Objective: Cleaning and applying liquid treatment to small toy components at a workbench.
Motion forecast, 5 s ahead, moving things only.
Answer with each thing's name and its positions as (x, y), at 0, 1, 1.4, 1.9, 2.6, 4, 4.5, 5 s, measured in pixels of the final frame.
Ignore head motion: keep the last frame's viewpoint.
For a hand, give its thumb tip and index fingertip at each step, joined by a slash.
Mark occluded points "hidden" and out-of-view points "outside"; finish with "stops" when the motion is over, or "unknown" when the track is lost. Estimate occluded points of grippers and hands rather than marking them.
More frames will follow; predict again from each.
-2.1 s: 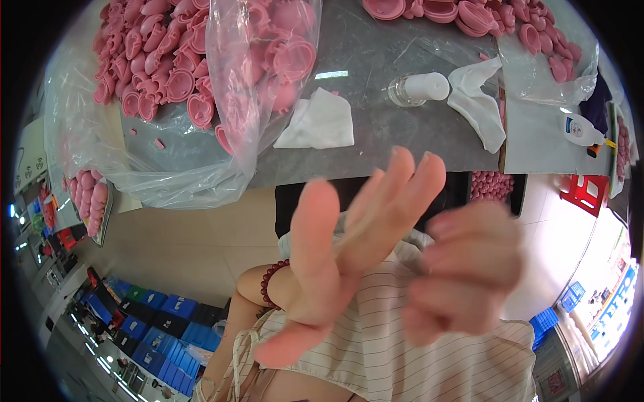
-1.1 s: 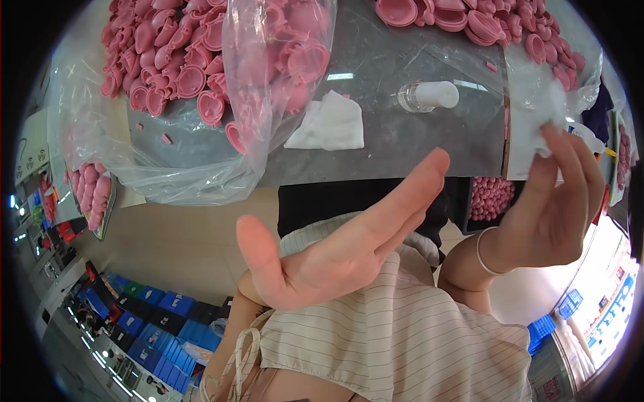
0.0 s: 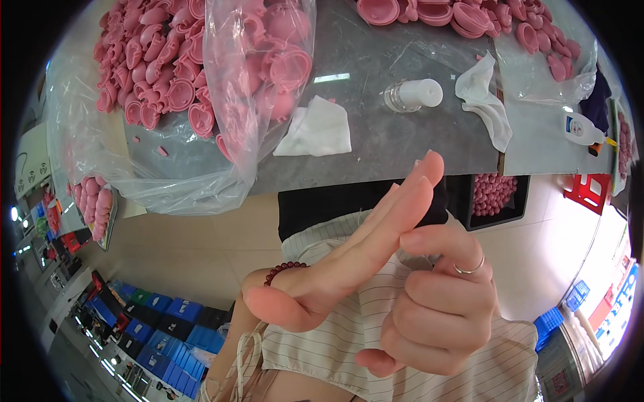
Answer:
left hand: (305, 269)/(462, 227) (392, 236)/(431, 182) (408, 250)/(452, 196) (407, 251)/(441, 201) unknown
right hand: (386, 334)/(419, 319) (345, 290)/(380, 309) (328, 286)/(373, 314) (326, 298)/(380, 314) (341, 299)/(347, 294) (406, 299)/(418, 307) (325, 319)/(367, 327) (335, 316)/(372, 326)

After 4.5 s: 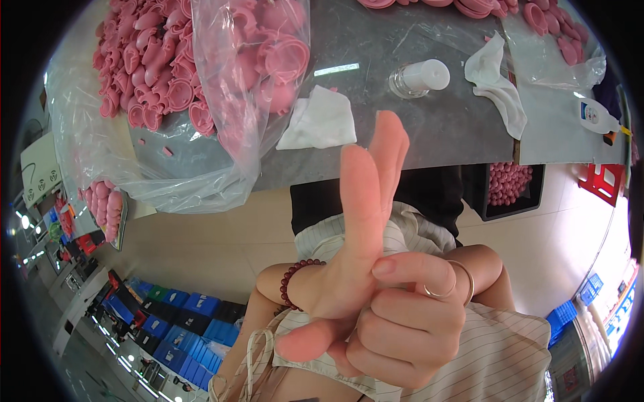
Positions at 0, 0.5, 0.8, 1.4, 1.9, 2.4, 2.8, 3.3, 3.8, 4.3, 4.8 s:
left hand: (297, 320)/(322, 152) (391, 277)/(311, 121) (395, 237)/(362, 127) (283, 293)/(357, 198) (253, 297)/(356, 243) (251, 319)/(393, 252) (252, 313)/(393, 254) (302, 277)/(388, 226) (231, 287)/(276, 194) (354, 338)/(263, 220) (406, 294)/(294, 203)
right hand: (331, 321)/(376, 329) (342, 318)/(380, 328) (348, 320)/(383, 328) (326, 305)/(365, 320) (359, 340)/(409, 331) (359, 337)/(410, 335) (366, 331)/(406, 338) (318, 314)/(372, 301) (449, 292)/(449, 241) (405, 269)/(411, 236) (446, 263)/(433, 237)

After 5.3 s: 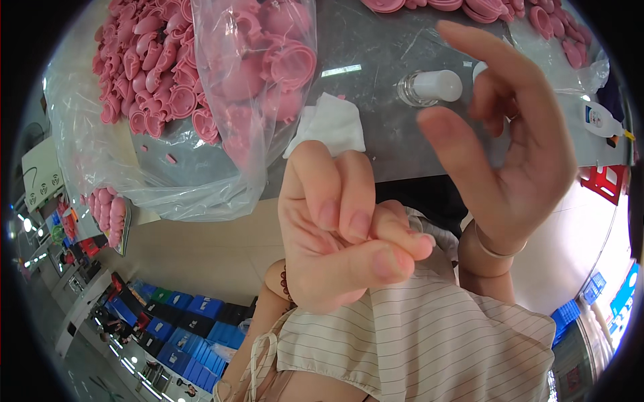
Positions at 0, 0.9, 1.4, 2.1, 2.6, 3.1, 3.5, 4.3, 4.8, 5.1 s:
white bottle cap with brush: (439, 85) (522, 277) (510, 264) (511, 274) (500, 279) (510, 265) (555, 157) (485, 84) (574, 187) (526, 261)
left hand: (399, 270)/(312, 203) (424, 266)/(326, 232) (428, 261)/(324, 245) (428, 255)/(329, 248) (422, 255)/(334, 249) (430, 257)/(334, 250) (400, 234)/(320, 204) (389, 238)/(301, 217) (388, 237)/(298, 217) (403, 240)/(310, 219)
right hand: (423, 106)/(439, 39) (485, 329)/(528, 271) (477, 313)/(517, 244) (474, 326)/(517, 243) (451, 344)/(512, 247) (474, 326)/(519, 239) (559, 216)/(570, 139) (477, 92)/(493, 52) (572, 202)/(601, 123) (489, 315)/(559, 230)

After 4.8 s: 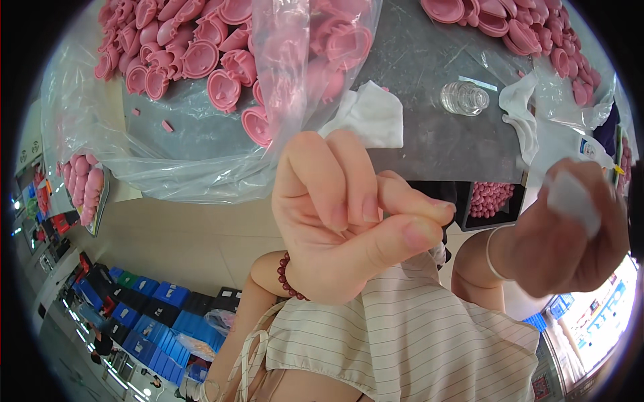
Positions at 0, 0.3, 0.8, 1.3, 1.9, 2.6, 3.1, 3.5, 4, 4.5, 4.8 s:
long crumpled white wipe: (519, 112) (519, 112) (519, 112) (519, 112) (519, 112) (519, 112) (543, 203) (502, 225) (464, 223) (468, 235) (479, 236)
white bottle cap with brush: (572, 201) (537, 255) (526, 243) (572, 173) (507, 104) (481, 100) stops
left hand: (424, 231)/(339, 205) (439, 235)/(351, 208) (442, 241)/(348, 213) (432, 230)/(347, 201) (434, 249)/(350, 218) (420, 281)/(333, 244) (458, 249)/(388, 225) (462, 259)/(403, 264) (426, 255)/(404, 282) (408, 310)/(392, 310) (414, 325)/(399, 329)
right hand: (573, 211)/(601, 156) (512, 299)/(576, 226) (502, 266)/(556, 205) (579, 195)/(599, 149) (503, 109)/(525, 83) (536, 121)/(556, 104) (531, 240)/(538, 208) (498, 257)/(502, 227) (477, 219)/(488, 219) (475, 228)/(483, 228) (484, 235)/(492, 236)

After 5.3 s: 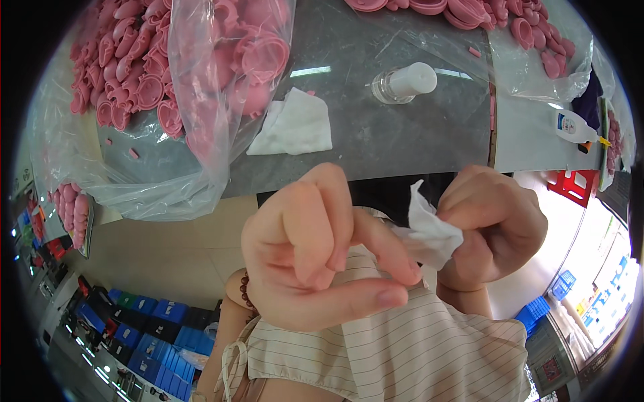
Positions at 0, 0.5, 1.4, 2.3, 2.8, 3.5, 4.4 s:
long crumpled white wipe: (431, 229) (429, 229) (430, 217) (408, 212) (410, 226) (466, 91) (466, 91)
left hand: (382, 304)/(314, 272) (398, 269)/(318, 237) (370, 290)/(329, 304) (394, 269)/(327, 285) (374, 277)/(345, 314) (368, 296)/(300, 236) (376, 272)/(308, 284)
right hand: (458, 229)/(458, 217) (436, 236)/(432, 222) (456, 222)/(465, 214) (444, 241)/(439, 232) (442, 240)/(449, 236) (522, 107)/(541, 88) (425, 224)/(431, 215)

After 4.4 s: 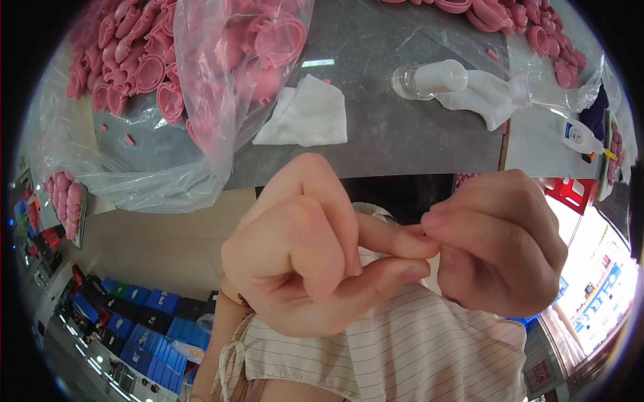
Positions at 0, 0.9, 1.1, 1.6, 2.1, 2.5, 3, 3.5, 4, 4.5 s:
left hand: (390, 273)/(323, 286) (390, 289)/(324, 275) (402, 288)/(330, 270) (401, 283)/(328, 270) (385, 286)/(335, 309) (385, 308)/(340, 319) (405, 274)/(334, 257) (405, 268)/(347, 316) (404, 291)/(347, 325) (385, 307)/(335, 333)
right hand: (444, 227)/(454, 218) (470, 226)/(473, 216) (463, 246)/(465, 242) (456, 253)/(455, 240) (458, 229)/(465, 220) (483, 195)/(488, 180) (450, 237)/(462, 232) (561, 218)/(547, 240) (535, 194)/(527, 228) (560, 228)/(537, 271)

